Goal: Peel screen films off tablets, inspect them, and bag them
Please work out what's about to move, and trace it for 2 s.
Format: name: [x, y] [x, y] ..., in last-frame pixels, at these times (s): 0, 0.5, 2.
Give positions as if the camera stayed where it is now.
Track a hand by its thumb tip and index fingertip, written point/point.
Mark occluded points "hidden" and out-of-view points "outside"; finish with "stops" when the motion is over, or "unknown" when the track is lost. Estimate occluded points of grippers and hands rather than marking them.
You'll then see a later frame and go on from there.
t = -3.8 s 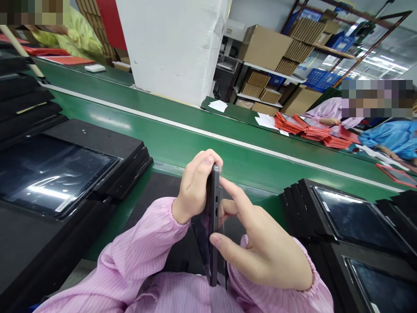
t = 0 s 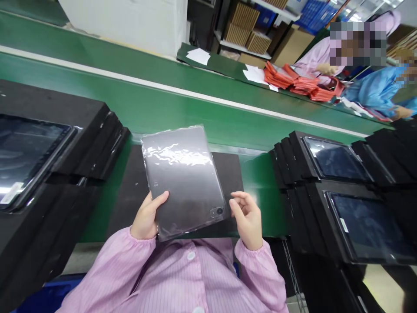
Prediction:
tablet in clear film: [184, 181] [201, 212] [157, 175]
black foam tray: [176, 196] [176, 196] [205, 178]
left hand: [171, 190]/[169, 185] [180, 193]/[171, 180] [130, 195]/[120, 180]
right hand: [229, 199]/[230, 197] [228, 201]/[217, 187] [219, 185]/[226, 168]

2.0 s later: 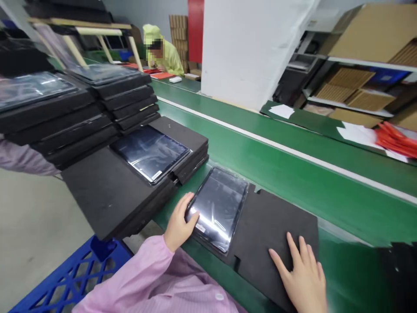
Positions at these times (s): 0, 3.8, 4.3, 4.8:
black foam tray: [261, 235] hidden outside outside

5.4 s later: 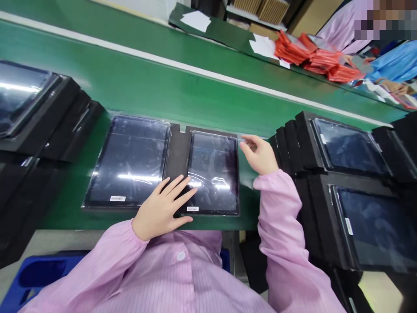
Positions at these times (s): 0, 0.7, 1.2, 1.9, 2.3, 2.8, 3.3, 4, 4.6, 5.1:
left hand: [189, 214]/[196, 190] [196, 210]/[187, 176] [197, 208]/[184, 179] [197, 213]/[185, 178] [185, 202]/[188, 177] [183, 204]/[197, 186] [183, 204]/[196, 185] [184, 203]/[197, 189] [187, 197]/[191, 176] [199, 197]/[198, 167]
right hand: [237, 147]/[237, 143] [231, 142]/[229, 142] [244, 143]/[248, 145] [244, 141]/[247, 142] [235, 141]/[235, 137] [225, 131]/[219, 123] [230, 132]/[223, 126] [281, 200]/[291, 215] [235, 168]/[237, 168] [233, 172]/[238, 168]

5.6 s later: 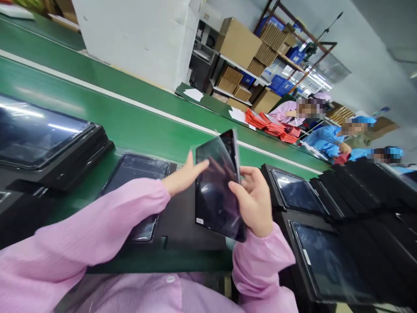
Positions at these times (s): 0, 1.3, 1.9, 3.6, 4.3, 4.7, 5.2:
tablet in clear film: [218, 185] [203, 177] [213, 185] [209, 172] [217, 184] [223, 195] [220, 187]
right hand: [231, 182]/[238, 174] [202, 183]/[209, 179] [207, 200]/[218, 191] [197, 209]/[213, 217] [205, 263]/[219, 229] [209, 230]/[227, 232] [224, 210]/[228, 223]

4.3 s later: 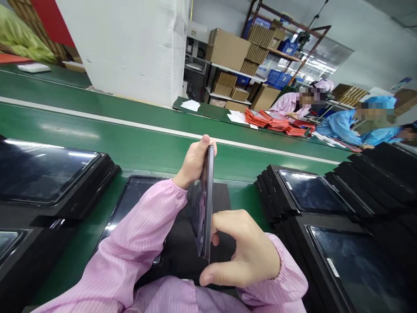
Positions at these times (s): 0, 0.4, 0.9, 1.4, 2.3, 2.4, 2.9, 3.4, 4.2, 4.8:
tablet in clear film: [205, 204] [212, 215] [210, 205] [211, 202] [232, 226] [232, 217] [196, 198] [193, 200] [196, 204] [202, 216]
left hand: [204, 131]/[210, 160] [216, 139]/[215, 168] [210, 135]/[211, 162] [211, 134]/[213, 161] [223, 160]/[234, 169] [212, 153]/[221, 157] [196, 136]/[198, 155] [197, 133]/[198, 156] [203, 132]/[202, 157] [213, 134]/[209, 163]
right hand: [196, 296]/[216, 250] [202, 254]/[224, 252] [219, 228]/[225, 243] [222, 226]/[226, 240] [240, 204]/[237, 186] [252, 195]/[244, 181] [192, 245]/[194, 194] [197, 204]/[201, 171] [201, 213]/[196, 175] [207, 211]/[204, 173]

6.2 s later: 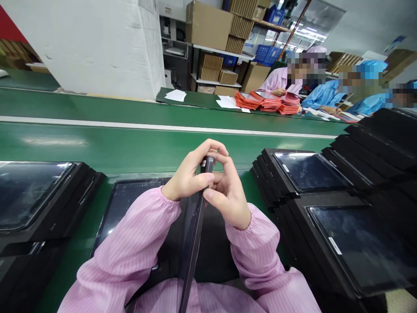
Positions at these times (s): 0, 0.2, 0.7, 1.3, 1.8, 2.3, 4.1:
tablet in clear film: [194, 230] [194, 230] [206, 246] [188, 185] [153, 194] [194, 204] [268, 298]
left hand: [220, 174]/[226, 156] [221, 177]/[228, 158] [230, 197]/[239, 154] [166, 114]/[175, 147] [188, 116]/[187, 152] [154, 204]/[175, 209] [200, 269]/[213, 268]
right hand: [200, 188]/[204, 155] [201, 191]/[206, 156] [202, 213]/[218, 169] [177, 217]/[186, 215] [200, 180]/[204, 162] [219, 207]/[217, 200] [276, 219]/[243, 212]

